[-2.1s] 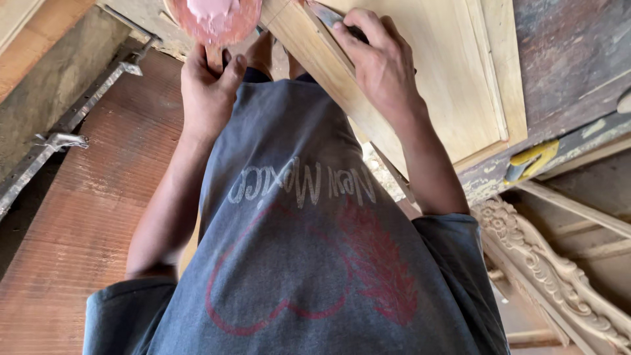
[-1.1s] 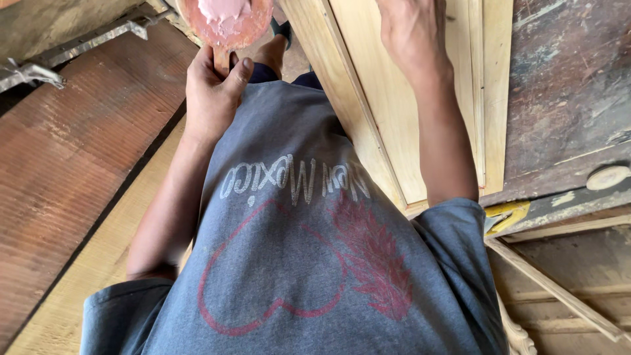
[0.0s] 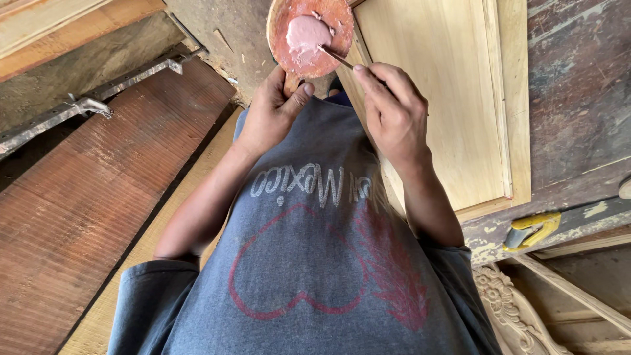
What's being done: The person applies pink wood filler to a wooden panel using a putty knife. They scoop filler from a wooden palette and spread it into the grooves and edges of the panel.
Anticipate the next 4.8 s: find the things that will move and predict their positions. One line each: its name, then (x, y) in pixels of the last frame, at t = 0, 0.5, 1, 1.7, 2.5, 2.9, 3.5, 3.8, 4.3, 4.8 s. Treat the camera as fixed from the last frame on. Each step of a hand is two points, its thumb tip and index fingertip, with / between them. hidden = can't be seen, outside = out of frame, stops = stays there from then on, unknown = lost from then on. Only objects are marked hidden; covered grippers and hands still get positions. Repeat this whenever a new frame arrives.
round wooden palette with pink filler: (310, 35) (265, 24) (259, 26) (260, 26) (253, 19) (257, 16) (262, 21) (262, 24) (261, 27) (265, 31)
putty knife: (350, 65) (387, 34) (375, 10) (379, 14) (387, 44) (369, 6) (376, 42) (372, 46) (371, 31) (382, 55)
left hand: (312, 85)/(309, 65) (279, 74)/(274, 57) (276, 73)/(269, 61) (277, 73)/(269, 63) (271, 68)/(265, 56) (272, 69)/(266, 58) (277, 71)/(269, 57) (276, 71)/(270, 61) (276, 73)/(269, 60) (279, 74)/(272, 64)
right hand: (370, 85)/(360, 63) (404, 49)/(398, 31) (388, 26)/(382, 9) (394, 31)/(383, 12) (390, 56)/(385, 53) (381, 24)/(374, 12) (389, 55)/(378, 50) (381, 63)/(372, 57) (374, 47)/(369, 37) (388, 71)/(383, 67)

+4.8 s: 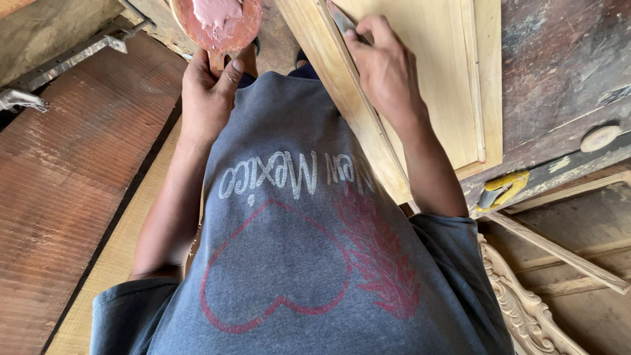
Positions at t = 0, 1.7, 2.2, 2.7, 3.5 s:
round wooden palette with pink filler: (216, 14) (216, 20) (213, 19) (212, 15) (246, 9)
putty knife: (348, 28) hidden hidden hidden (276, 42)
left hand: (240, 61)/(230, 51) (240, 66)/(230, 57) (236, 67)/(227, 59) (238, 66)/(230, 52) (261, 66)/(255, 50)
right hand: (357, 45)/(352, 41) (381, 7)/(379, 3) unknown

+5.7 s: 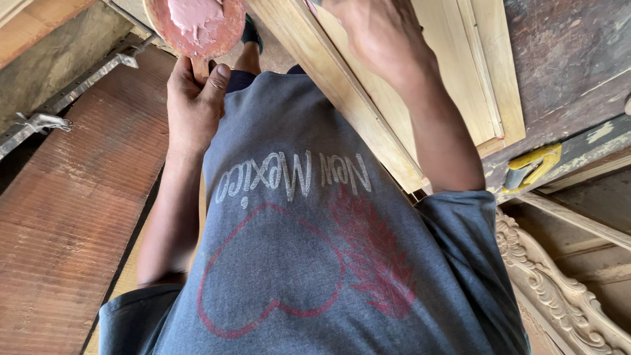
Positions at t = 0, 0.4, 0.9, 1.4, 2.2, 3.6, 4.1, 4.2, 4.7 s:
round wooden palette with pink filler: (194, 15) (194, 13) (196, 13) (193, 23) (197, 24) (197, 22) (178, 11) (176, 7) outside
putty knife: (317, 3) (359, 58) (349, 43) (344, 21) (323, 4) hidden (373, 19) (377, 21) (382, 50)
left hand: (227, 66)/(216, 51) (224, 63)/(215, 55) (226, 64)/(217, 55) (225, 68)/(216, 58) (225, 71)/(216, 59) (226, 72)/(217, 61) (212, 60)/(204, 52) (211, 56)/(201, 47) (215, 49)/(205, 45)
right hand: (361, 11)/(334, 7) (362, 67)/(357, 64) (356, 50)/(344, 40) (351, 45)/(345, 33) (332, 30)/(325, 12) unknown

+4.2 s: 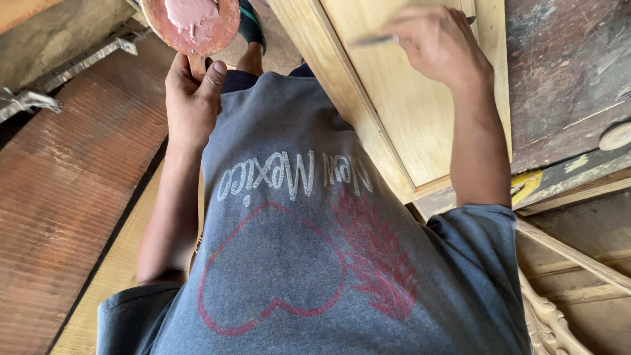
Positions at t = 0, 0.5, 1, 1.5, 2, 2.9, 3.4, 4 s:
round wooden palette with pink filler: (190, 14) (182, 4) outside outside outside outside outside outside
putty knife: (383, 38) (386, 65) (525, 158) (473, 145) (391, 12) outside outside (368, 24)
light wooden door panel: (399, 54) (399, 54) (385, 85) (418, 52) (400, 14) stops
left hand: (221, 62)/(212, 52) (225, 55)/(216, 51) (242, 48)/(221, 55) outside outside (232, 4)/(221, 2) (239, 8)/(228, 7) (241, 6)/(229, 4)
right hand: (407, 35)/(397, 31) (408, 61)/(398, 60) (519, 164)/(522, 162) (471, 157)/(483, 147) (402, 32)/(400, 13) (376, 9)/outside outside (377, 32)/(372, 27)

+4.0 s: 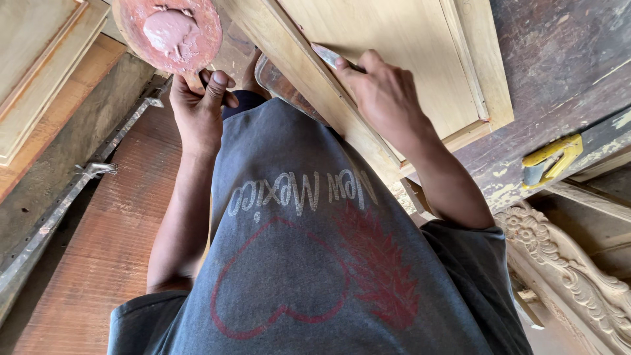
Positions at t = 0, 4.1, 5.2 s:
round wooden palette with pink filler: (167, 28) (198, 88) (258, 54)
putty knife: (337, 61) outside (306, 92)
left hand: (220, 71)/(211, 69) (240, 131)/(227, 119) (269, 113)/(262, 98)
right hand: (347, 67)/(343, 61) outside (337, 113)/(326, 100)

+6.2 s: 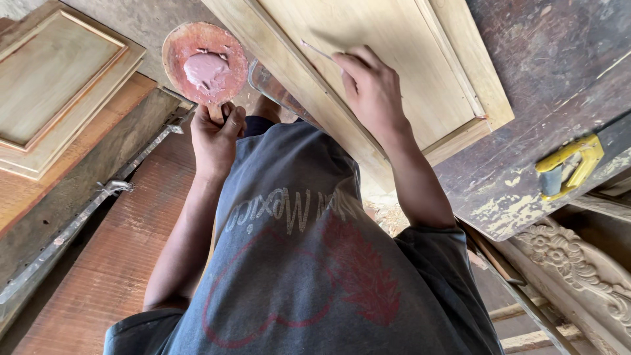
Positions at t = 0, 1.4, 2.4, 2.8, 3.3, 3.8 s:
putty knife: (329, 57) (343, 96) (341, 104) (342, 94) (335, 75) hidden
right hand: (344, 68)/(336, 55) (346, 103)/(345, 100) (352, 114)/(338, 108) (359, 112)/(347, 98) (353, 86)/(343, 72) unknown

